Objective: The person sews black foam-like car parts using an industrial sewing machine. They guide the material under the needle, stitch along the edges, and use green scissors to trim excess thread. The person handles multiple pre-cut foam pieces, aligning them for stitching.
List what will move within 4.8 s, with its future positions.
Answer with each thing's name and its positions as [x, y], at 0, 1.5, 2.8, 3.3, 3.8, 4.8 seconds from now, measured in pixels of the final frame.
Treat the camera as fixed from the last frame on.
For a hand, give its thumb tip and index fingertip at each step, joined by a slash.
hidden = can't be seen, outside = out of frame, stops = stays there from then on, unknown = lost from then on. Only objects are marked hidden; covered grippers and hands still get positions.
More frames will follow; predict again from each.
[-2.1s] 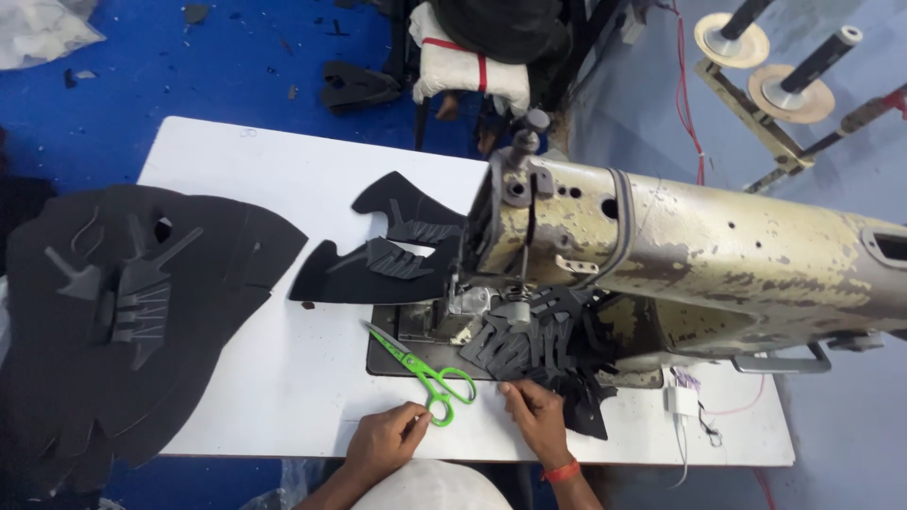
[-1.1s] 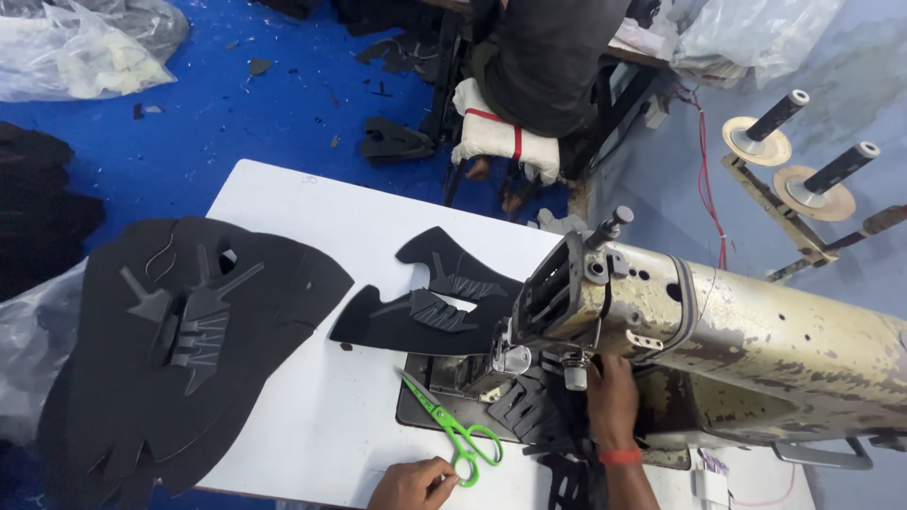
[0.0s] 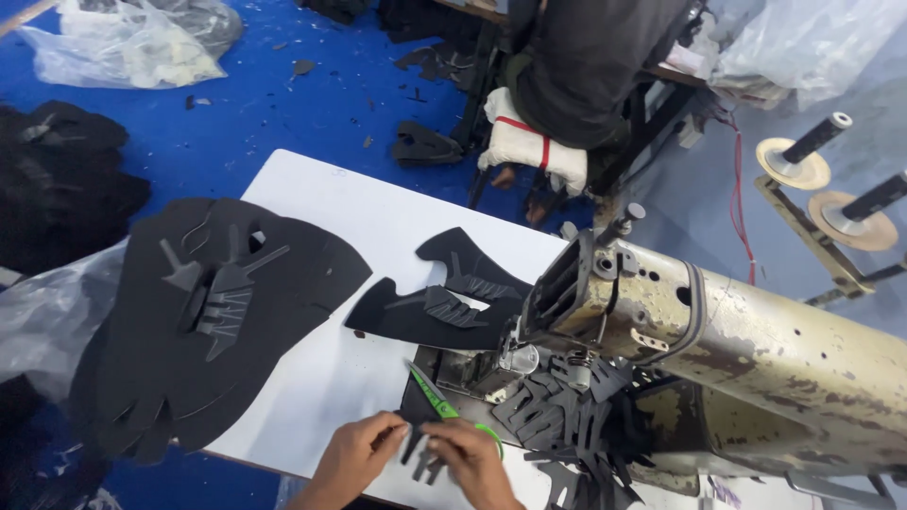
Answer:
grey comb-shaped overlay piece: [422, 429] [457, 414] [475, 444] [468, 441] [458, 441] hidden
black foam panel with grey arrows: [203, 297] [203, 297] [203, 297] [203, 297] [229, 304] [339, 317]
left hand: [406, 433]/[402, 430] [265, 449]/[276, 423] unknown
right hand: [433, 444]/[428, 422] [467, 421]/[465, 413] [488, 439]/[482, 433] [476, 442]/[477, 432] [474, 447]/[471, 437] [429, 324]/[426, 319]

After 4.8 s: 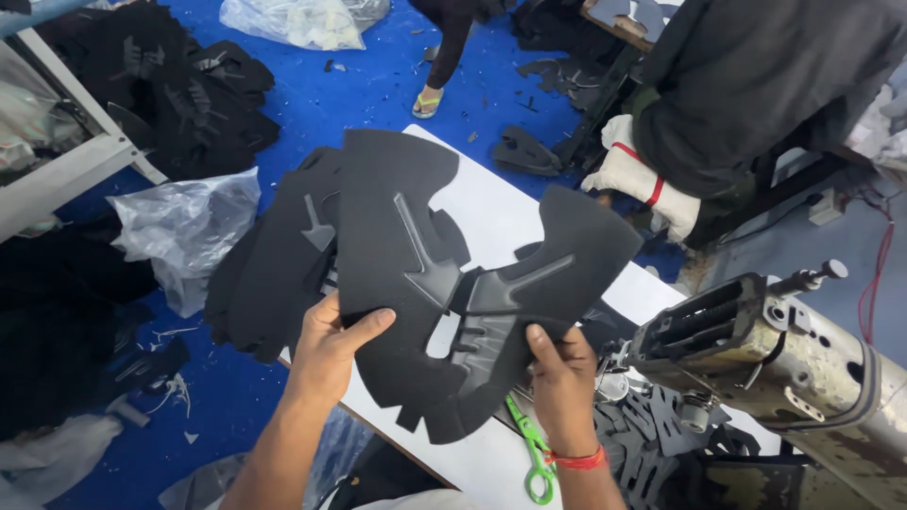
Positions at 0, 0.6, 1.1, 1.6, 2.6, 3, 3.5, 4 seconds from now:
grey comb-shaped overlay piece: hidden hidden hidden hidden [468, 412] [476, 427] stops
black foam panel with grey arrows: [461, 297] [468, 300] [457, 297] [461, 299] [358, 261] [359, 261] [352, 268] [352, 268]
left hand: [389, 317]/[387, 297] [399, 321]/[402, 295] [389, 325]/[390, 299] [395, 324]/[398, 303] [336, 255]/[314, 238] [339, 251]/[297, 225] [236, 166]/[140, 122] [217, 113]/[143, 59]
right hand: [534, 331]/[531, 325] [552, 321]/[547, 314] [542, 321]/[541, 316] [545, 321]/[543, 317] [484, 401]/[483, 394] [489, 416]/[488, 412] [487, 415]/[487, 411] [491, 420]/[491, 417]

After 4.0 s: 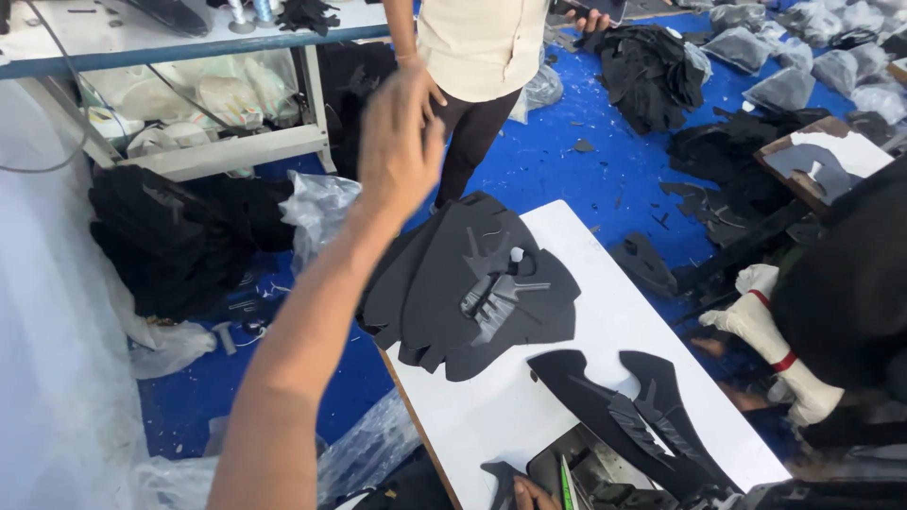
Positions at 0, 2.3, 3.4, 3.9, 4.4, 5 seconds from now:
grey comb-shaped overlay piece: [505, 482] [492, 486] [496, 491] [474, 504] stops
left hand: [439, 123]/[419, 69] [469, 260]/[443, 228] [456, 256]/[430, 225] [451, 259]/[427, 225] [452, 255]/[426, 223] [454, 251]/[428, 219]
right hand: [519, 480]/[518, 477] [507, 492]/[508, 487] [512, 495]/[514, 490] [489, 505]/[491, 504] [497, 495]/[498, 494] [497, 500]/[500, 503]

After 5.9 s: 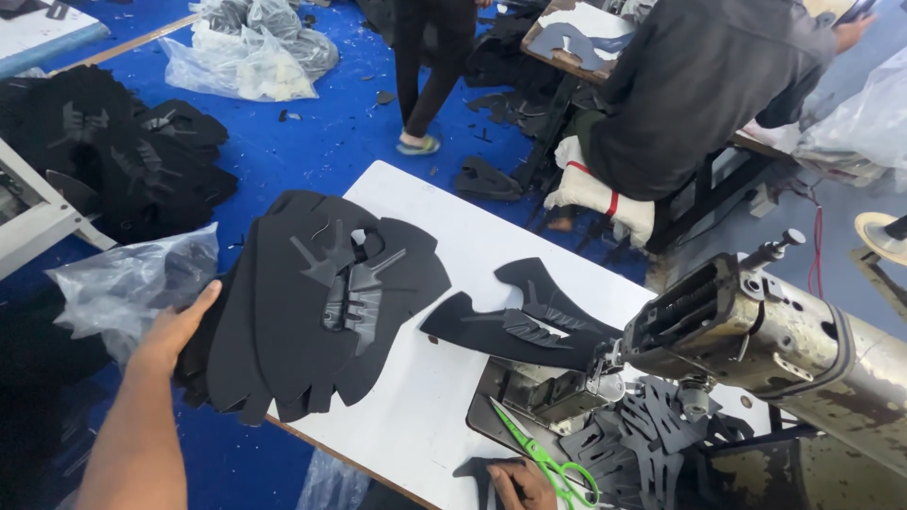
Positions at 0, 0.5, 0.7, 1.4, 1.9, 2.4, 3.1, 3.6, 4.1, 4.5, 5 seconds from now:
grey comb-shaped overlay piece: [479, 477] [435, 384] [418, 381] [356, 372] [411, 434] [420, 438] hidden hidden hidden hidden hidden
black foam panel with grey arrows: [340, 297] [351, 301] [366, 290] [311, 290] [314, 286] [320, 287] [433, 457] [581, 495] [596, 504] [589, 501] [587, 497]
left hand: [219, 288]/[200, 308] [234, 314]/[231, 310] [256, 311]/[252, 326] [266, 293]/[243, 287] [295, 290]/[243, 285] [296, 287]/[236, 262] [381, 438]/[398, 377] [532, 479]/[537, 444] [538, 494]/[538, 467] [533, 489]/[530, 466] [543, 473]/[542, 437]
right hand: [494, 472]/[497, 471] [438, 373]/[441, 370] [412, 326]/[425, 335] [343, 370]/[359, 359] [419, 437]/[414, 426] [429, 442]/[422, 428] [484, 501]/[470, 456] outside outside outside outside

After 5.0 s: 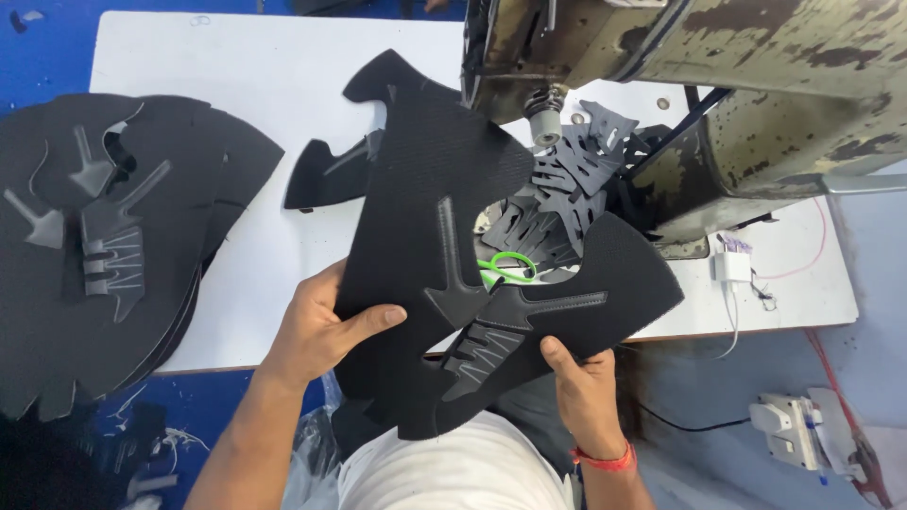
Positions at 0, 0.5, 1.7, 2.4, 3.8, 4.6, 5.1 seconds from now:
black foam panel with grey arrows: [483, 307] [498, 311] [450, 279] [455, 280] [455, 277] [452, 284] [447, 284]
left hand: [400, 314]/[398, 275] [424, 307]/[432, 274] [366, 282]/[369, 260] [377, 287]/[383, 269] [380, 290]/[382, 272] [374, 294]/[377, 277] [372, 289]/[368, 258]
right hand: [551, 343]/[551, 321] [607, 333]/[599, 337] [551, 300]/[558, 273] [562, 296]/[567, 272] [561, 301]/[565, 278] [559, 309]/[561, 285] [552, 314]/[554, 290]

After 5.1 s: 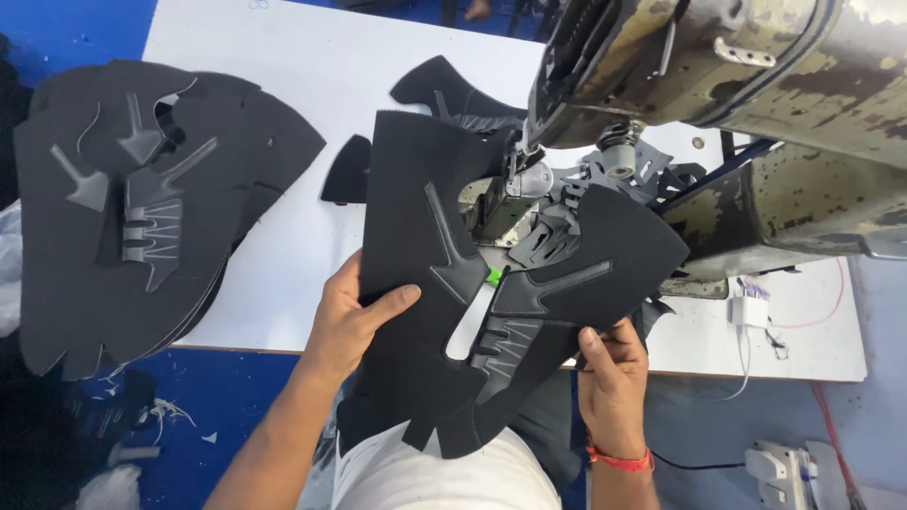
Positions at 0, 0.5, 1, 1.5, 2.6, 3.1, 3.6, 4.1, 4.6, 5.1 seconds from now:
grey comb-shaped overlay piece: hidden hidden hidden hidden [552, 358] [509, 330] [514, 326] stops
black foam panel with grey arrows: [486, 292] [481, 294] [474, 298] [475, 315] [531, 307] [530, 296] stops
left hand: [415, 291]/[411, 258] [410, 285]/[409, 250] [400, 292]/[402, 269] [401, 302]/[403, 270] [537, 289]/[540, 243] [523, 310]/[512, 234] [524, 307]/[521, 231] [525, 304]/[511, 227] [524, 307]/[506, 224] [523, 314]/[501, 239]
right hand: [587, 332]/[591, 308] [595, 335]/[591, 322] [587, 341]/[586, 326] [605, 339]/[601, 339] [586, 366]/[612, 312] [577, 321]/[591, 285] [581, 317]/[567, 297] [582, 311]/[566, 293] [547, 326]/[560, 292] [549, 332]/[567, 297]

